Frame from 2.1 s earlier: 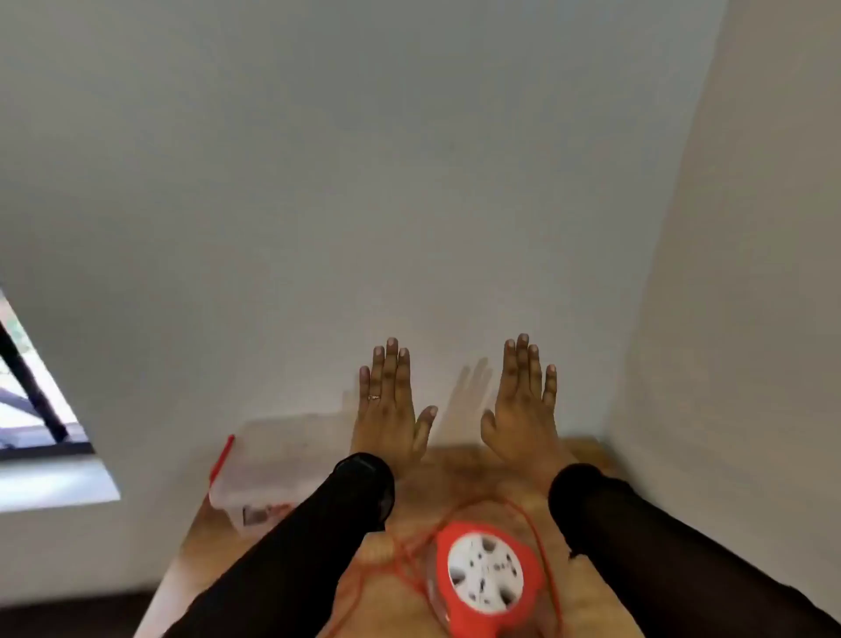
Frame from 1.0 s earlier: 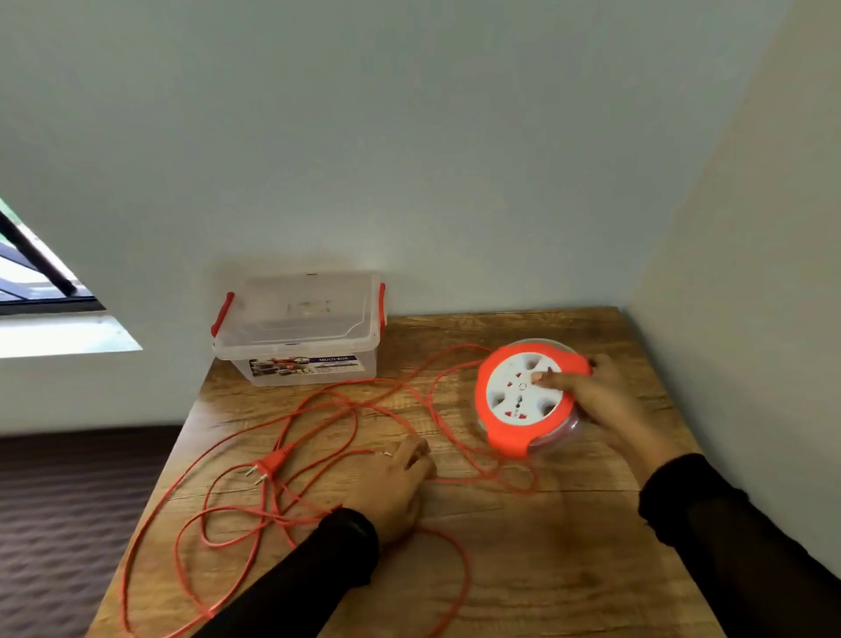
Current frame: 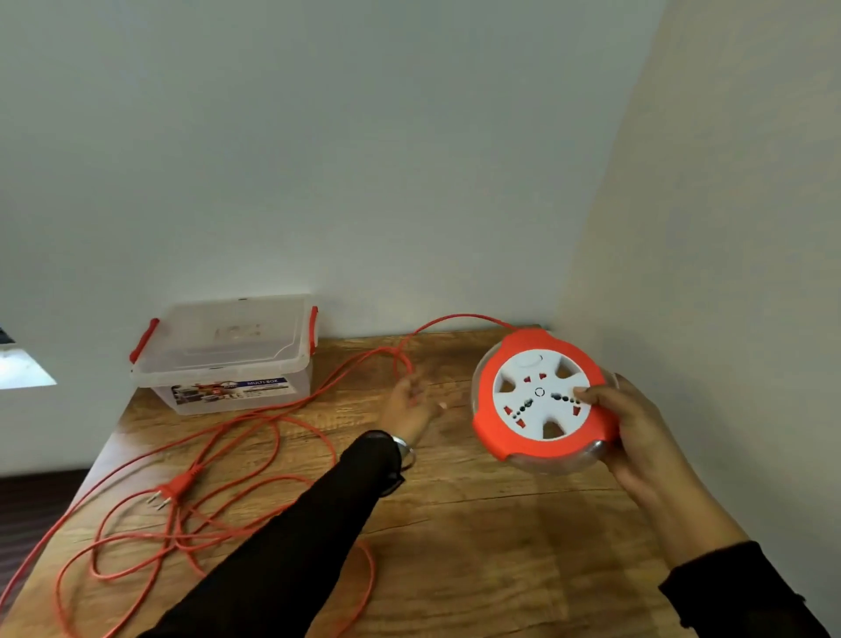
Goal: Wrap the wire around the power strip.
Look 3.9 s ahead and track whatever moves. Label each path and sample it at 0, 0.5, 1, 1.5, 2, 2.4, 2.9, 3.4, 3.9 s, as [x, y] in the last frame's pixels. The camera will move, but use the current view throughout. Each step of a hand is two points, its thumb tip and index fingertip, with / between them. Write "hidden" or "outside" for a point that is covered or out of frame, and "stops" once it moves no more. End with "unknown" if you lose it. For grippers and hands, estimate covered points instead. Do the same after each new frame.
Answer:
round orange and white power strip reel: [540, 395] [559, 385] [511, 335] [449, 418] [475, 451] [483, 461] [493, 432] stops
left hand: [443, 408]/[432, 379] [409, 370]/[392, 399] [360, 375]/[362, 388] [441, 461]/[430, 449] [456, 492]/[442, 444] [446, 484]/[449, 434] [468, 481]/[446, 435] [485, 494]/[450, 438] [466, 471]/[441, 391]
right hand: [574, 395]/[570, 368] [581, 372]/[581, 346] [530, 329]/[529, 324] [464, 453]/[478, 436] [504, 470]/[455, 439] [501, 472]/[449, 464] [469, 448]/[472, 397] [485, 439]/[467, 446] [520, 448]/[474, 415]

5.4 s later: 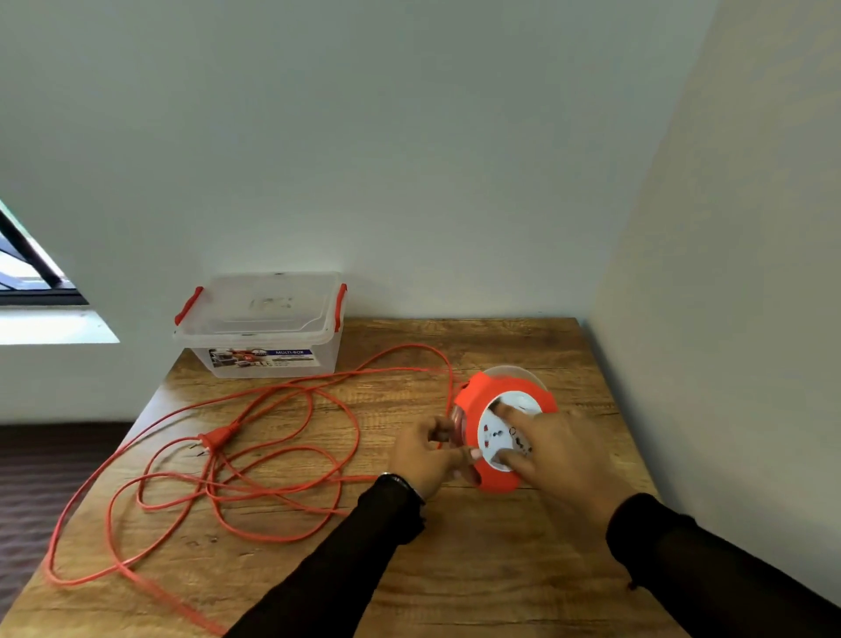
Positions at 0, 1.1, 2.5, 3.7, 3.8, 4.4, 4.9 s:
round orange and white power strip reel: [503, 429] [505, 417] [498, 414] [515, 389] [510, 387] stops
orange power cord with plug: [236, 481] [236, 481] [236, 481] [317, 460] [296, 465] [218, 464] [76, 363]
left hand: [478, 455]/[465, 434] [477, 440]/[469, 426] [471, 439]/[455, 407] [335, 466]/[329, 425] [339, 481]/[290, 445] [270, 488]/[272, 473] [187, 328]/[196, 328]
right hand: [494, 446]/[491, 394] [527, 434]/[526, 411] [491, 410]/[489, 420] [494, 383]/[519, 365] [491, 379]/[516, 361] [329, 433]/[319, 416] [304, 361]/[297, 332]

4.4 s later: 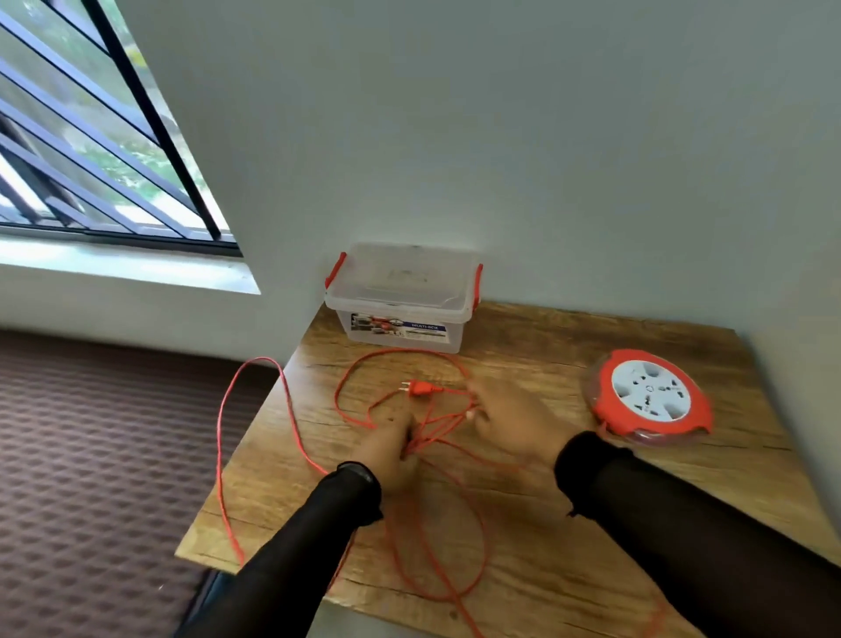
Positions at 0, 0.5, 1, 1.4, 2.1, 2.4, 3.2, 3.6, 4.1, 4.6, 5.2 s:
round orange and white power strip reel: [649, 393] [649, 393] [649, 393] [649, 393] [637, 395] [621, 395] [622, 413] [632, 421] [637, 400] [621, 404] [637, 410]
orange power cord with plug: [423, 437] [318, 324] [297, 340] [310, 400] [374, 380] [437, 392] [431, 397] stops
left hand: [411, 456]/[414, 442] [363, 296]/[372, 297] [335, 325]/[341, 306] [357, 399]/[366, 398] [509, 441]/[522, 431] [615, 519]/[595, 491] [638, 440]/[636, 437] [649, 443]/[617, 427] [648, 449]/[622, 414] [611, 435]/[600, 389] [622, 423]/[626, 370]
right hand: [470, 414]/[458, 395] [459, 341]/[453, 310] [473, 380]/[477, 370] [452, 434]/[450, 426] [565, 397]/[560, 370] [633, 407]/[617, 380] [632, 417]/[616, 382] [646, 428]/[643, 385] [647, 381]/[647, 400] [667, 423]/[666, 408] [645, 434]/[634, 381]

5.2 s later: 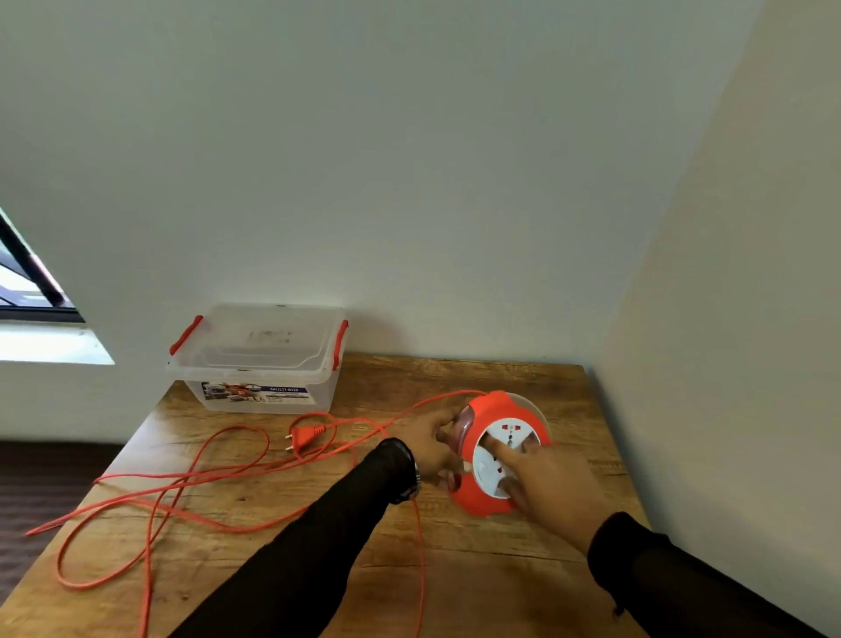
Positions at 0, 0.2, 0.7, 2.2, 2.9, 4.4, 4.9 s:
round orange and white power strip reel: [502, 451] [504, 451] [497, 446] [502, 459] [493, 482] [480, 468] [498, 474]
left hand: [468, 471]/[474, 416] [474, 484]/[465, 427] [485, 497]/[456, 441] [481, 485]/[473, 479] [462, 466]/[470, 424] [456, 494]/[444, 459] [468, 470]/[471, 418]
right hand: [493, 478]/[480, 426] [480, 461]/[502, 411] [488, 436]/[498, 433] [489, 468]/[479, 478] [490, 514]/[457, 460] [479, 485]/[472, 467] [494, 504]/[469, 443]

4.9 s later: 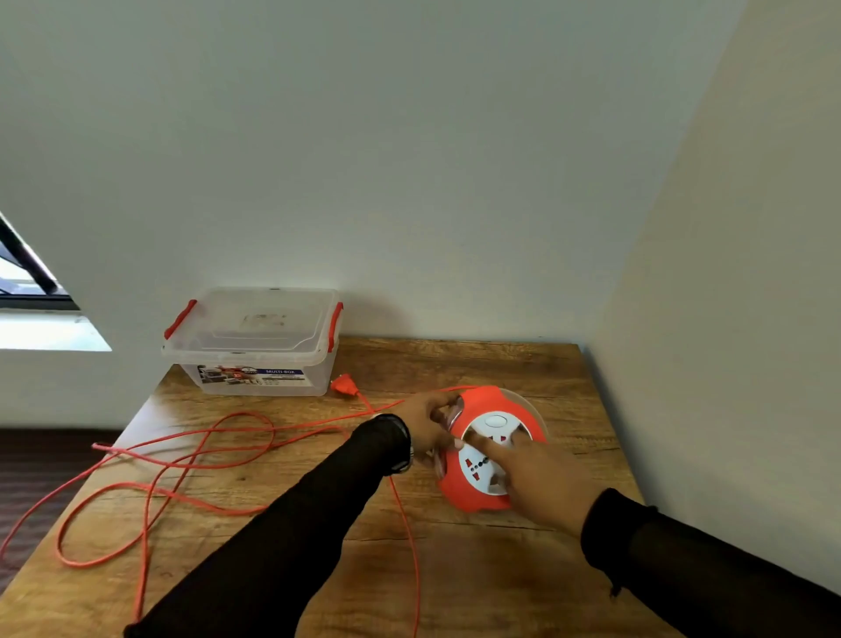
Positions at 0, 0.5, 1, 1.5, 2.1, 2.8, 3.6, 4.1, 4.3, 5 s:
round orange and white power strip reel: [491, 449] [492, 438] [490, 427] [492, 420] [473, 453] [494, 432] [490, 426] [487, 445] [487, 448] [495, 443]
left hand: [463, 446]/[466, 396] [459, 447]/[454, 398] [473, 467]/[447, 433] [480, 483]/[456, 438] [451, 445]/[458, 407] [469, 455]/[455, 409] [471, 468]/[450, 431] [457, 438]/[471, 395] [461, 436]/[475, 391] [464, 451]/[456, 407]
right hand: [489, 479]/[464, 420] [473, 456]/[470, 401] [467, 425]/[500, 394] [495, 421]/[485, 434] [492, 469]/[460, 421] [477, 446]/[482, 392] [487, 438]/[476, 440] [498, 481]/[463, 424] [482, 474]/[458, 419] [467, 448]/[494, 401]

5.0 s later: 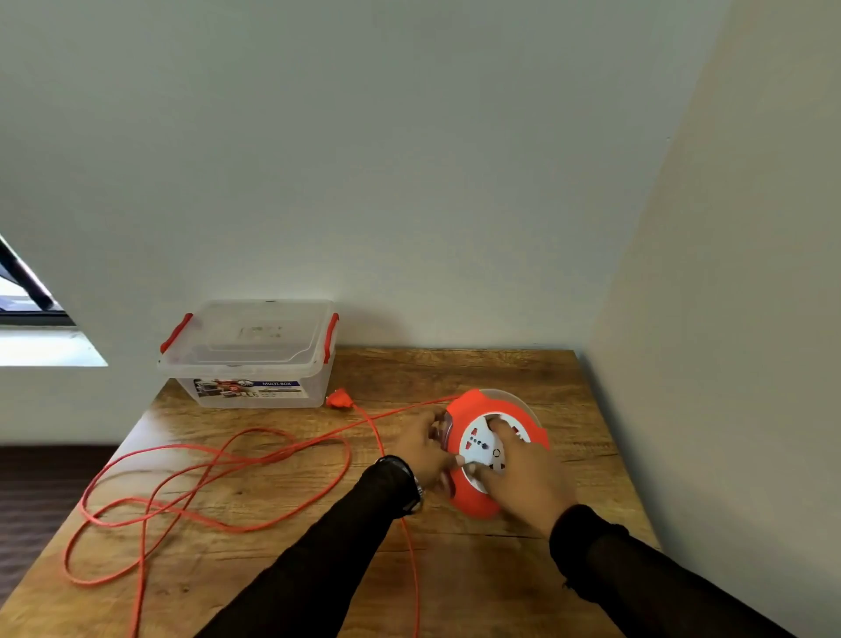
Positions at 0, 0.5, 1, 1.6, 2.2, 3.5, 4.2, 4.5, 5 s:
round orange and white power strip reel: [493, 451] [494, 436] [474, 447] [496, 438] [494, 432] [485, 460] [486, 442] [485, 450] [472, 452]
orange power cord with plug: [230, 463] [230, 463] [230, 463] [230, 463] [230, 463] [230, 463] [230, 463] [302, 475] [279, 460]
left hand: [462, 461]/[453, 416] [477, 481]/[452, 436] [441, 448]/[449, 394] [469, 456]/[454, 407] [475, 468]/[452, 421] [453, 449]/[466, 403] [476, 470]/[457, 433] [402, 474]/[369, 452] [307, 462]/[312, 450]
right hand: [464, 457]/[490, 409] [487, 440]/[479, 450] [484, 481]/[466, 429] [470, 442]/[497, 398] [484, 439]/[480, 446] [482, 486]/[450, 436] [470, 425]/[494, 420] [466, 431]/[490, 430] [448, 441]/[473, 426]

